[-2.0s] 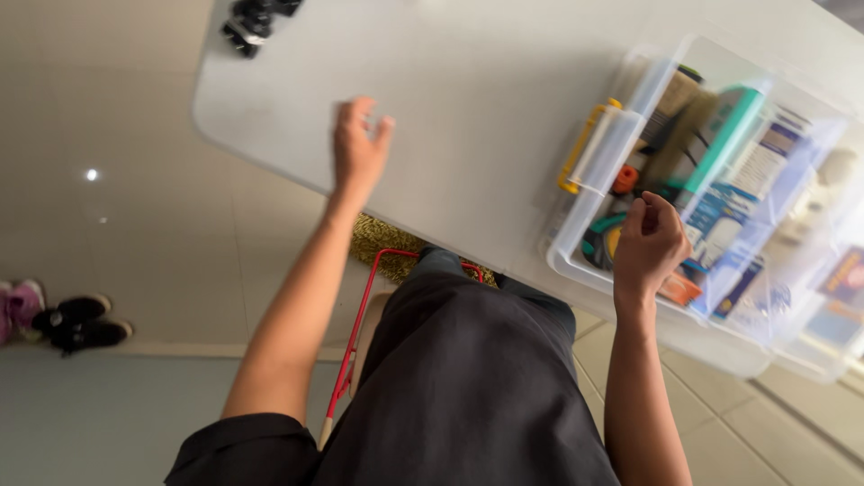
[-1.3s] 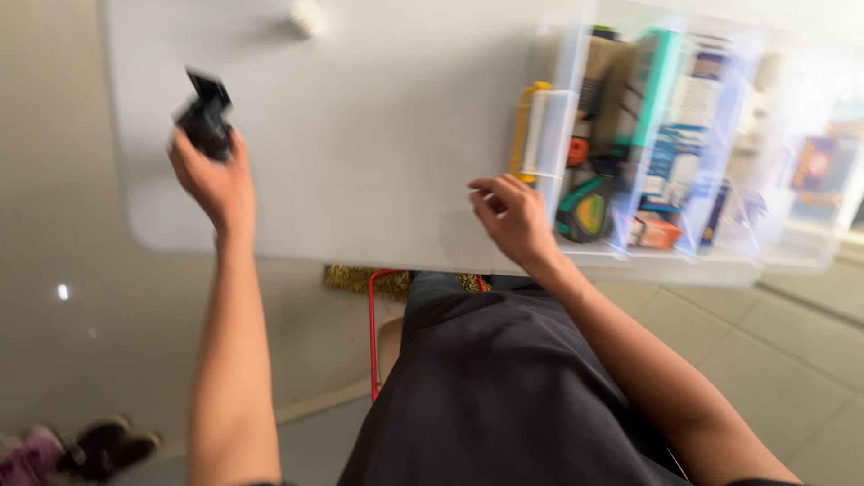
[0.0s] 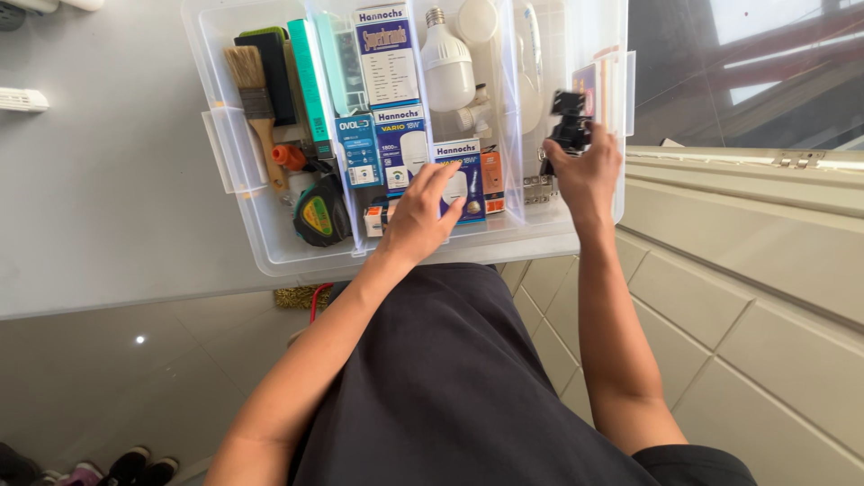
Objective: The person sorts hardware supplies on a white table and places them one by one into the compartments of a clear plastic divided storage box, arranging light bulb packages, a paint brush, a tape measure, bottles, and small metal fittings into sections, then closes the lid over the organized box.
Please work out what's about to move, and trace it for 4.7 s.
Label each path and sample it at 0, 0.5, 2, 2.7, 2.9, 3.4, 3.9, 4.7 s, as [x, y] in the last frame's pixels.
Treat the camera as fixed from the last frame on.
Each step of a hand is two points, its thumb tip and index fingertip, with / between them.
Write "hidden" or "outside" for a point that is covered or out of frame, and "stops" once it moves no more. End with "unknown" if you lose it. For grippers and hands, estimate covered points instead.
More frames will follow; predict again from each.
black metal fitting: [568, 128] [536, 158] hidden hidden hidden hidden [525, 172] [525, 172]
small white LED bulb: [22, 100] [22, 100] [14, 102] outside outside [224, 158] [363, 144] [409, 119]
blue and gray cup: outside outside outside outside outside [347, 119] [492, 92] [483, 75]
left hand: [463, 200]/[458, 163] [448, 205]/[444, 180] outside outside outside [189, 167]/[169, 127] [364, 140]/[346, 120] [405, 97]/[392, 79]
right hand: [547, 144]/[584, 127] [522, 173]/[541, 162] outside outside outside [306, 167]/[328, 144] [502, 124]/[520, 95] [475, 80]/[501, 31]

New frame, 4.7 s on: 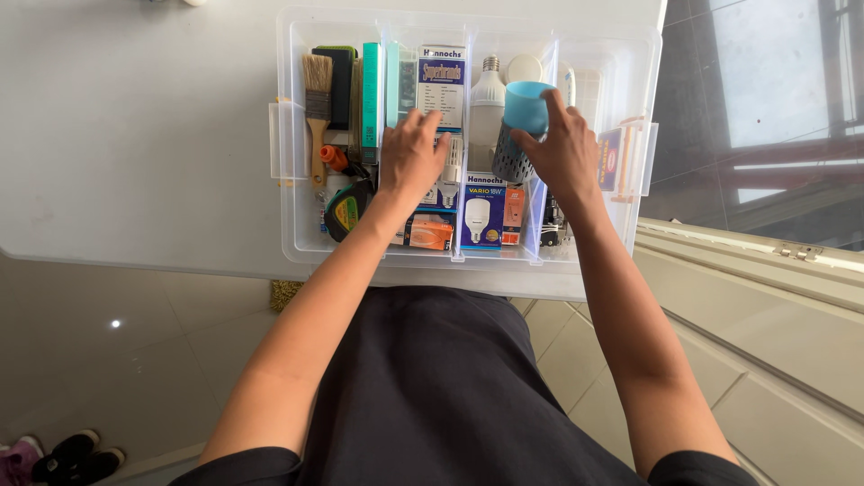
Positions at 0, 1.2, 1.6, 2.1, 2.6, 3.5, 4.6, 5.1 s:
blue and gray cup: [521, 130] [588, 102] [579, 88] stops
short white bottle: outside outside outside outside outside [291, 160] [452, 177] [596, 182]
tall white spray bottle: outside outside outside outside outside [512, 131] [510, 121] [510, 121]
left hand: [448, 137]/[439, 120] [396, 189]/[391, 169] [296, 157]/[287, 146] [96, 27]/outside outside [284, 151]/[275, 114] [466, 159]/[449, 144] [472, 195]/[456, 174]
right hand: [513, 134]/[544, 97] [576, 137]/[594, 94] [520, 101]/[538, 73] [172, 28]/outside outside [456, 124]/[499, 93] [472, 207]/[487, 171] [575, 210]/[607, 181]

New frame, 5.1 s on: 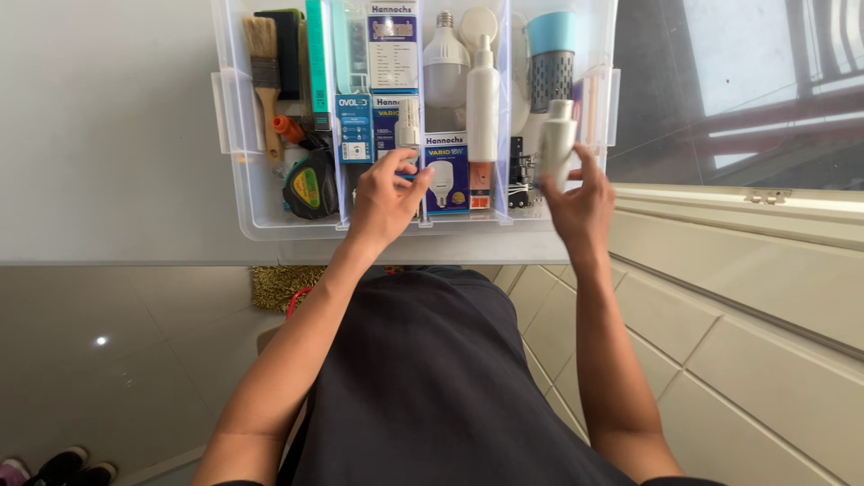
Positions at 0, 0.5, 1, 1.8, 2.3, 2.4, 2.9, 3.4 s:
short white bottle: [556, 146] [560, 154] outside stops
clear divided storage box: [416, 108] [416, 108] [405, 101] [397, 84] [304, 60] [295, 61] [304, 66] [320, 73]
clear plastic box lid: hidden hidden hidden hidden outside outside outside [593, 67]
left hand: [432, 172]/[415, 153] [403, 181]/[393, 166] [242, 153]/[174, 137] [216, 147]/[196, 138] [170, 158]/[150, 160] [174, 164]/[152, 166] [212, 165]/[187, 166] [262, 200]/[235, 197]
right hand: [543, 182]/[574, 149] [556, 168]/[577, 154] [563, 159]/[587, 145] [554, 148]/[565, 125] [490, 57]/[506, 25] [480, 47]/[494, 15] [482, 47]/[497, 15] [452, 175]/[474, 160]

